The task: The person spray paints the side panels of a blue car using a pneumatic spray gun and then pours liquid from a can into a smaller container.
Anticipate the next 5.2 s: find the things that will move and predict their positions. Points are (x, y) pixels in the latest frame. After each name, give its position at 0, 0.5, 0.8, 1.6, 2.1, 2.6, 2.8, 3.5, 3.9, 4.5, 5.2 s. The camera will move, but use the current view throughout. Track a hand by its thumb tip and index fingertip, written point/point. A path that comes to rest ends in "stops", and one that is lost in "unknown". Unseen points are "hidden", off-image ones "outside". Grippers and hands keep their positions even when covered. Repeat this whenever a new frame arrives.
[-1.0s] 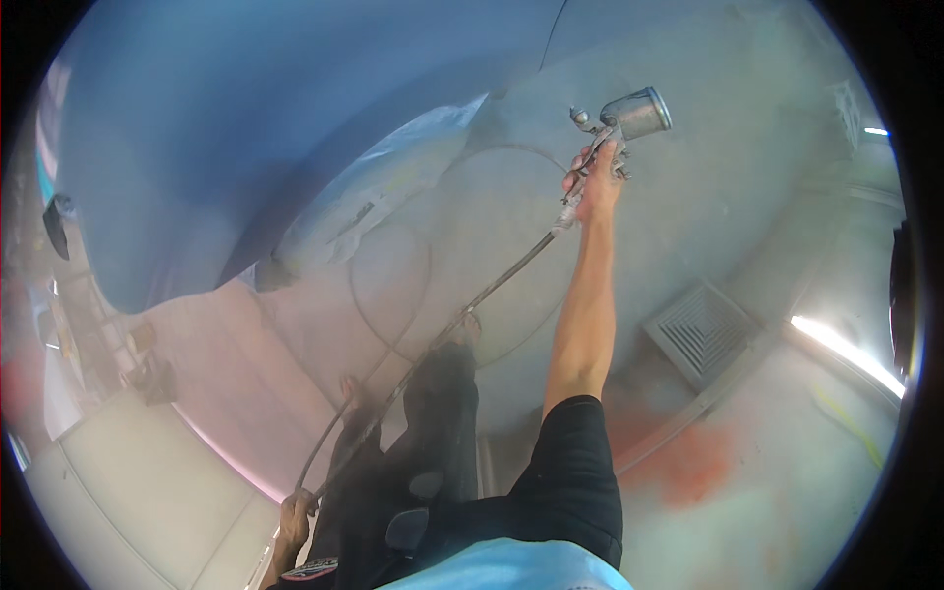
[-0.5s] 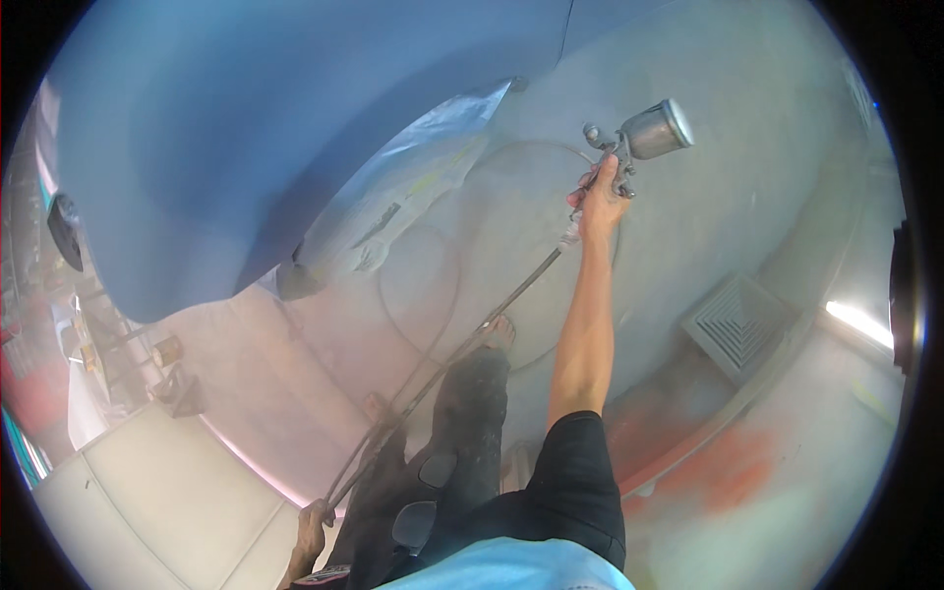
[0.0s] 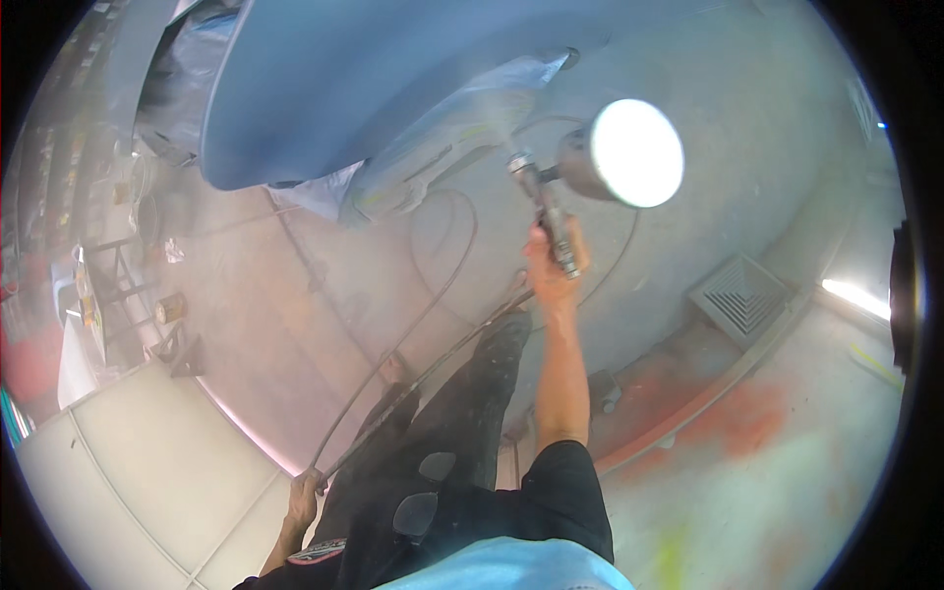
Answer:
metal spray gun with paint cup: (572, 180) (464, 223) (637, 90) (614, 136) (415, 257) (420, 250) (393, 265) hidden (129, 284) (70, 185) (215, 363)
black air hose: (435, 364) (415, 414) (481, 280) (460, 292) (348, 406) (318, 371) (308, 375) (287, 373) (250, 364) (263, 282) hidden
left hand: (312, 474)/(323, 487) (306, 490)/(311, 505) (341, 439)/(346, 456) (327, 464)/(338, 480) (275, 455)/(288, 464) (249, 462)/(262, 472) (248, 453)/(265, 461) (203, 379)/(216, 388) (185, 350)/(196, 363) (186, 315)/(200, 330) (227, 282)/(231, 281)
right hand: (531, 228)/(548, 216) (460, 288)/(462, 277) (643, 121)/(603, 123) (604, 148)/(583, 155) (400, 294)/(394, 302) (394, 258)/(386, 257) (369, 283)/(362, 287) (57, 275)/(119, 249) (130, 315)/(166, 301) (82, 199)/(148, 199) (200, 384)/(216, 374)

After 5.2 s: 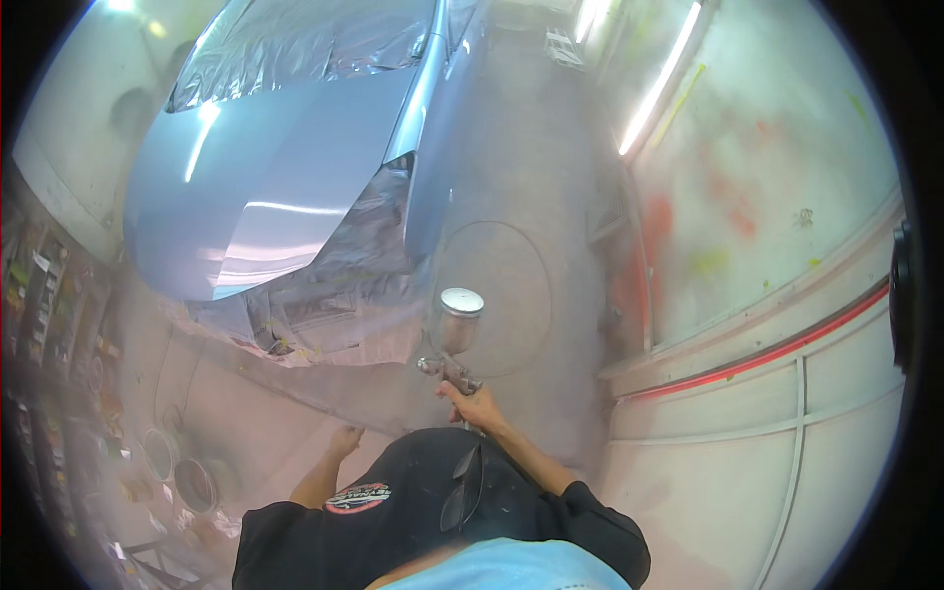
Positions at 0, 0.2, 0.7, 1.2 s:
metal spray gun with paint cup: (451, 351) (446, 364) (541, 387) (548, 390)
left hand: (364, 427)/(361, 435) (382, 403)/(377, 408) (440, 459)/(427, 460) (478, 454)/(469, 448)
right hand: (445, 386)/(443, 392) (448, 401)/(451, 405) (540, 420)/(532, 419) (540, 421)/(536, 425)

